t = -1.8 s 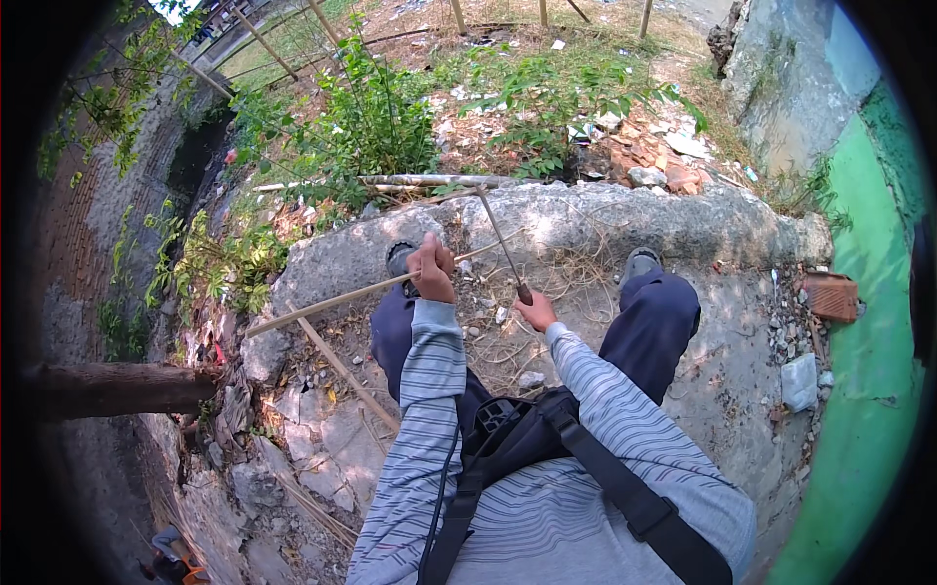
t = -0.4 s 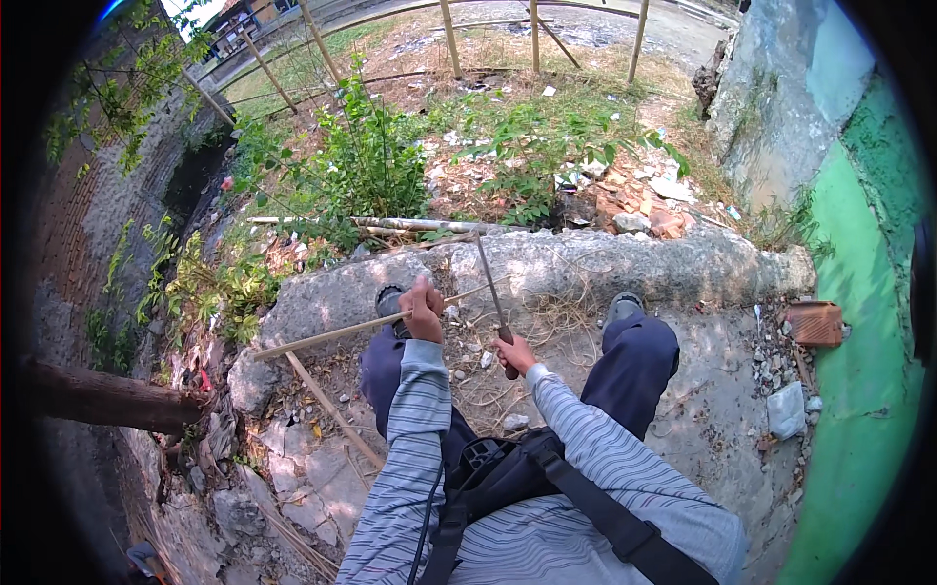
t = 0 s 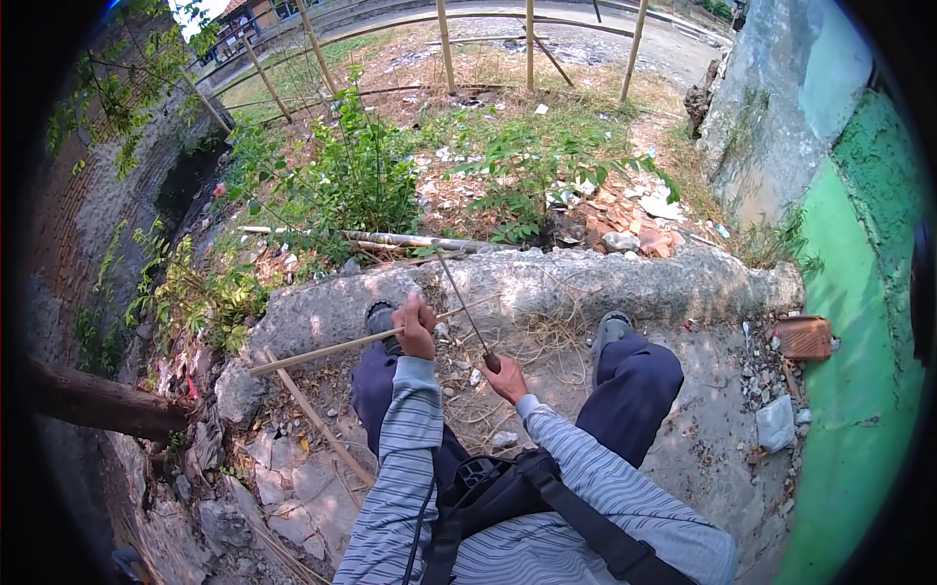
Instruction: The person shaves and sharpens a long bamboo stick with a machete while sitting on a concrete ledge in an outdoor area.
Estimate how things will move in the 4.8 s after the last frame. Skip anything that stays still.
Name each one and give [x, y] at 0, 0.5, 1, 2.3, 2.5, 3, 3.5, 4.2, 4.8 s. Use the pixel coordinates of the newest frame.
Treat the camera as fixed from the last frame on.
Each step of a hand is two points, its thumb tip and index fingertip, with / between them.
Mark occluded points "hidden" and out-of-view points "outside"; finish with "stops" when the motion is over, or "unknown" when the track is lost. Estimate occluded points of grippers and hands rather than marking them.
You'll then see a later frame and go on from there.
machete with wooden handle: [468, 314] [488, 322] [497, 331] [477, 328] [508, 337] [506, 339] [504, 337] [510, 344] [519, 341]
right hand: [482, 364]/[491, 366] [500, 373]/[508, 375] [505, 378]/[513, 379] [499, 377]/[505, 378] [511, 384]/[517, 385] [511, 385]/[517, 391] [514, 382]/[522, 384] [512, 391]/[516, 396] [520, 388]/[528, 390]

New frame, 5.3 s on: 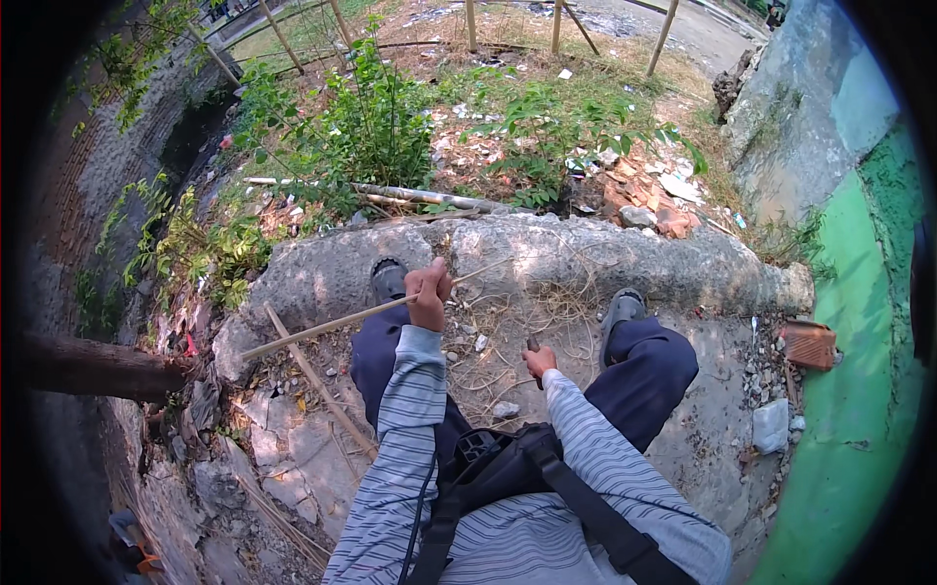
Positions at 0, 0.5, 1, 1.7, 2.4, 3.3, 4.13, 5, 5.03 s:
long thin bamboo stick: [392, 304] [398, 302] [397, 306] [377, 321] [385, 298] [433, 372] [373, 291] [339, 296] [344, 293]
machete with wooden handle: [526, 303] [529, 294] [522, 301] [540, 294] [548, 305] [569, 300] [561, 301] [541, 295] [543, 296]
left hand: [438, 259]/[431, 291] [449, 260]/[439, 292] [436, 259]/[432, 294] [381, 278]/[408, 307] [403, 258]/[418, 285] [472, 335]/[466, 361] [400, 265]/[411, 299] [339, 255]/[359, 284] [346, 252]/[365, 281]
right hand: [525, 352]/[530, 358] [525, 345]/[531, 351] [521, 347]/[524, 353] [534, 343]/[546, 348] [538, 345]/[548, 351] [549, 342]/[557, 350] [545, 343]/[553, 353] [536, 349]/[544, 355] [537, 347]/[545, 354]

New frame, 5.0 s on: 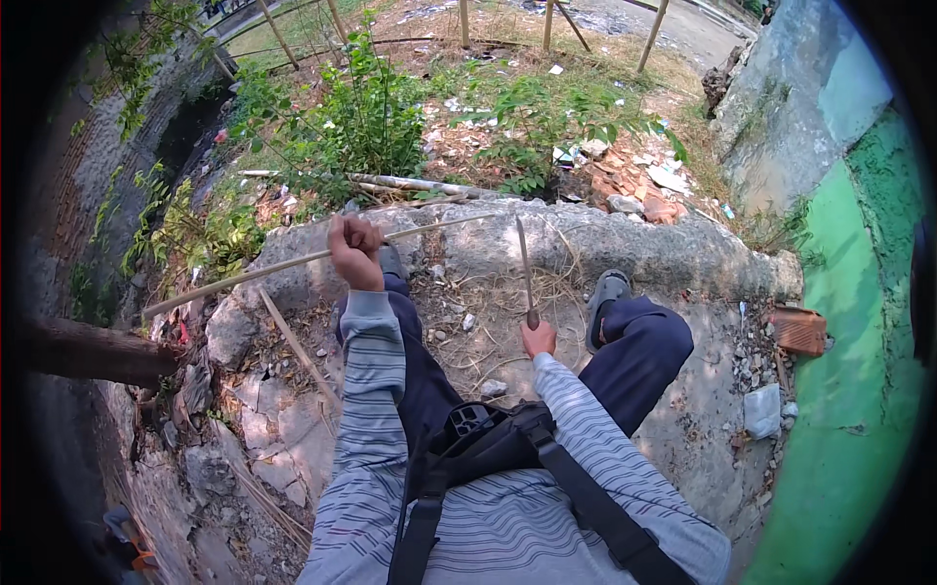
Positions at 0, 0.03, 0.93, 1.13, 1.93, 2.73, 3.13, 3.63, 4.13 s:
long thin bamboo stick: [329, 253] [335, 251] [393, 274] [396, 286] [398, 289] [396, 293] [398, 295] [399, 298] [399, 285]
machete with wooden handle: [526, 272] [528, 272] [505, 257] [464, 249] [445, 247] [446, 246] [460, 244] [487, 260] [449, 237]
left hand: [330, 215]/[349, 242] [337, 214]/[354, 240] [416, 231]/[421, 262] [424, 244]/[425, 272] [417, 248]/[421, 275] [420, 250]/[421, 276] [422, 249]/[425, 277] [428, 251]/[428, 277] [419, 250]/[428, 280]
right hand: [522, 325]/[530, 332] [523, 322]/[531, 330] [505, 312]/[513, 316] [480, 306]/[491, 312] [468, 302]/[478, 307] [471, 300]/[479, 302] [478, 302]/[488, 307] [495, 313]/[503, 320] [466, 301]/[478, 303]

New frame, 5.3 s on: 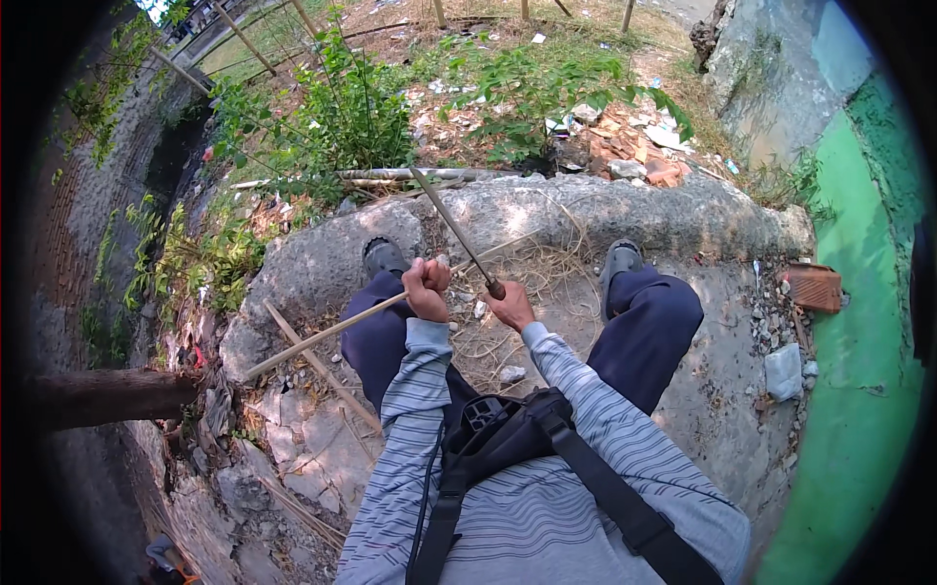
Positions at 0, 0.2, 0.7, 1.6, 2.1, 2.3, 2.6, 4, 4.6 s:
long thin bamboo stick: [397, 298] [398, 295] [401, 296] [403, 297] [401, 293] [400, 298] [415, 291] stops
machete with wooden handle: [457, 234] [483, 232] [494, 238] [484, 232] [504, 236] [471, 239] [525, 235] [515, 244] [478, 232]
left hand: [413, 259]/[423, 285] [413, 256]/[422, 283] [417, 257]/[421, 283] [427, 256]/[431, 284] [425, 254]/[428, 280] [425, 256]/[430, 283] stops
right hand: [486, 292]/[496, 297] [497, 289]/[507, 295] [503, 291]/[511, 297] [503, 290]/[512, 292] [515, 289]/[523, 293] [502, 294]/[512, 296] [525, 291]/[533, 297] [528, 306]/[534, 310] [501, 295]/[510, 294]

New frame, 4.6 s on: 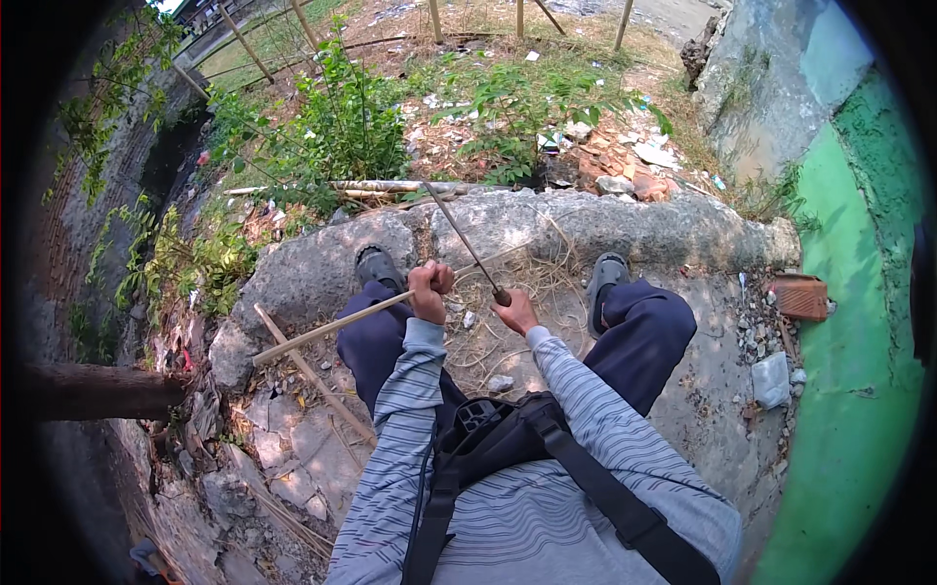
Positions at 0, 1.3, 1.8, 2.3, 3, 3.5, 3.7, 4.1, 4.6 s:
long thin bamboo stick: [400, 298] [402, 301] [403, 302] [396, 302] [492, 309] [493, 288] [475, 218] [510, 194] [503, 201]
machete with wooden handle: [467, 244] [500, 252] [528, 282] [552, 190] [600, 168] [606, 156] [552, 137] [395, 271] [408, 269]
left hand: [424, 265]/[426, 290] [434, 264]/[431, 291] [432, 265]/[430, 292] [306, 331]/[330, 355] [402, 455]/[394, 423] [419, 385]/[419, 393] [424, 361]/[430, 375] [453, 340]/[463, 357] [446, 351]/[452, 363]
right hand: [489, 305]/[498, 305] [506, 311]/[514, 317] [519, 315]/[526, 317] [521, 233]/[508, 234] [549, 215]/[545, 217] [568, 201]/[559, 206] [545, 231]/[550, 243] [488, 319]/[496, 305] [495, 316]/[494, 299]

